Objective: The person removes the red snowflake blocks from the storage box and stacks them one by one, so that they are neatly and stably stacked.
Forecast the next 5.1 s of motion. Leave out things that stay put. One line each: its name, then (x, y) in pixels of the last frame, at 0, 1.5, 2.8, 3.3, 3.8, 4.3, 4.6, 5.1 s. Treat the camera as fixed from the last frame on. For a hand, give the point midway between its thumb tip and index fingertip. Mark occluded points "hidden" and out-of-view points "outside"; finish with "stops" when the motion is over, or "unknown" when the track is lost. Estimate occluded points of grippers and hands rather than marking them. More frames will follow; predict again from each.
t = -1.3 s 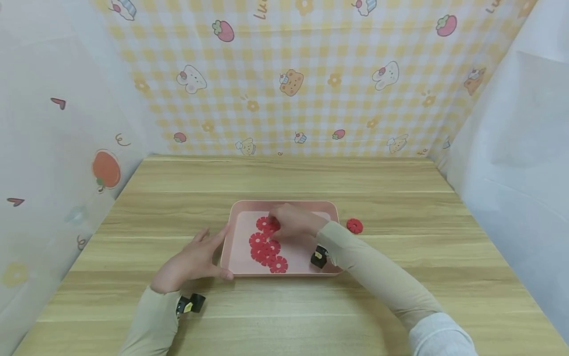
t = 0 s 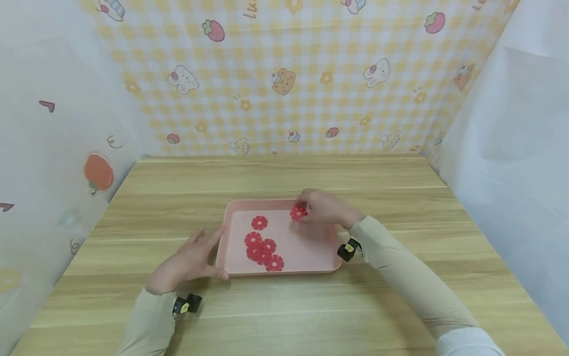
red snowflake block: (299, 213) (347, 215) (349, 221) stops
right hand: (293, 217) (345, 218) (348, 223) (344, 215) (330, 214) (312, 217) (298, 220) (274, 225)

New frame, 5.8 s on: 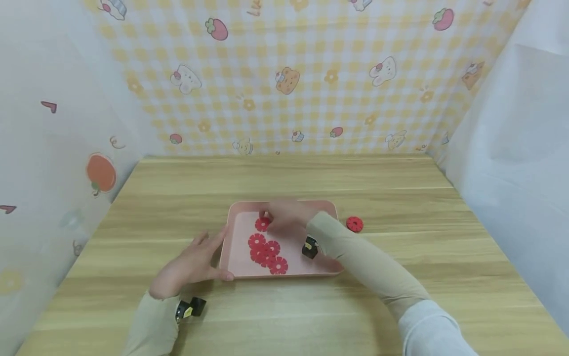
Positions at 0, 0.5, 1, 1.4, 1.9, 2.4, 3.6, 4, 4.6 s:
red snowflake block: (263, 224) (263, 226) (264, 228) (269, 227) (288, 219) (305, 215) (357, 219) (358, 222) (357, 224)
right hand: (260, 228) (259, 230) (261, 231) (266, 235) (284, 225) (300, 219) (355, 223) (355, 225) (352, 220)

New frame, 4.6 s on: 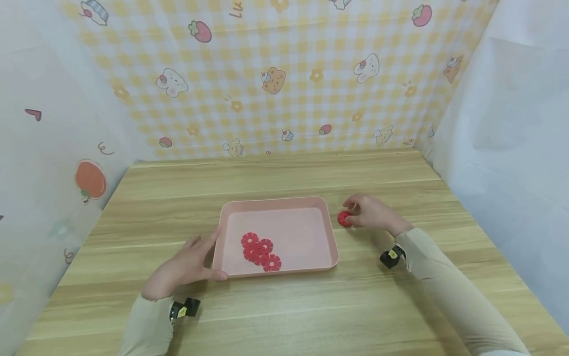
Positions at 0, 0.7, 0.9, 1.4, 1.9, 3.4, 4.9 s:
red snowflake block: (251, 253) (251, 253) (251, 253) (251, 253) (251, 253) (252, 244) (314, 211)
right hand: (342, 216) (324, 211) (315, 212) (288, 224) (266, 238) (245, 252) (309, 215)

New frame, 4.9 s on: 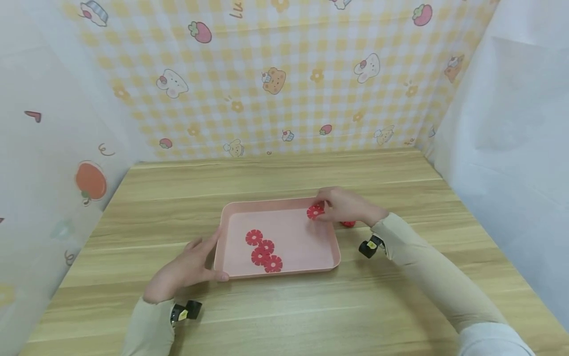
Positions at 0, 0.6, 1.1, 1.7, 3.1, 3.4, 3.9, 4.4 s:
red snowflake block: (315, 212) (340, 213) (347, 216) stops
right hand: (310, 216) (336, 217) (345, 219) (345, 218) (311, 212) (300, 214) (279, 221) (259, 232)

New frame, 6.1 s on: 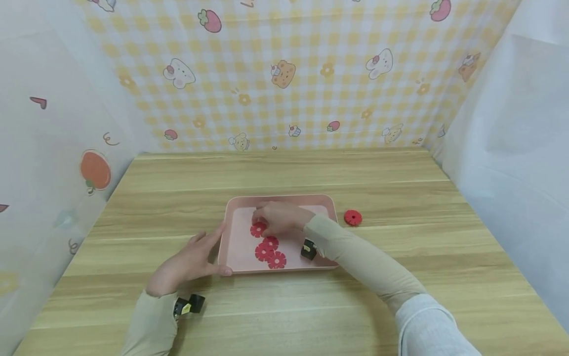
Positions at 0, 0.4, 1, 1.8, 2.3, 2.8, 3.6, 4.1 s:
red snowflake block: (258, 229) (259, 229) (263, 226) (294, 210) (326, 203) (348, 209) (355, 216) (355, 216)
right hand: (253, 234) (254, 234) (259, 231) (290, 211) (320, 205) (345, 211) (352, 219) (352, 214)

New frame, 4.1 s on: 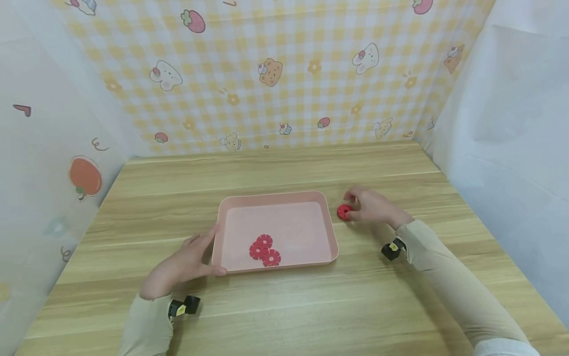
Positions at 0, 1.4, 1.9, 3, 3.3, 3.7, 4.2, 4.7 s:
red snowflake block: (258, 250) (258, 250) (258, 250) (256, 250) (255, 245) (255, 241) (260, 230) (274, 217)
right hand: (344, 209) (291, 224) (270, 234) (250, 253) (250, 250) (250, 246) (256, 235) (268, 224)

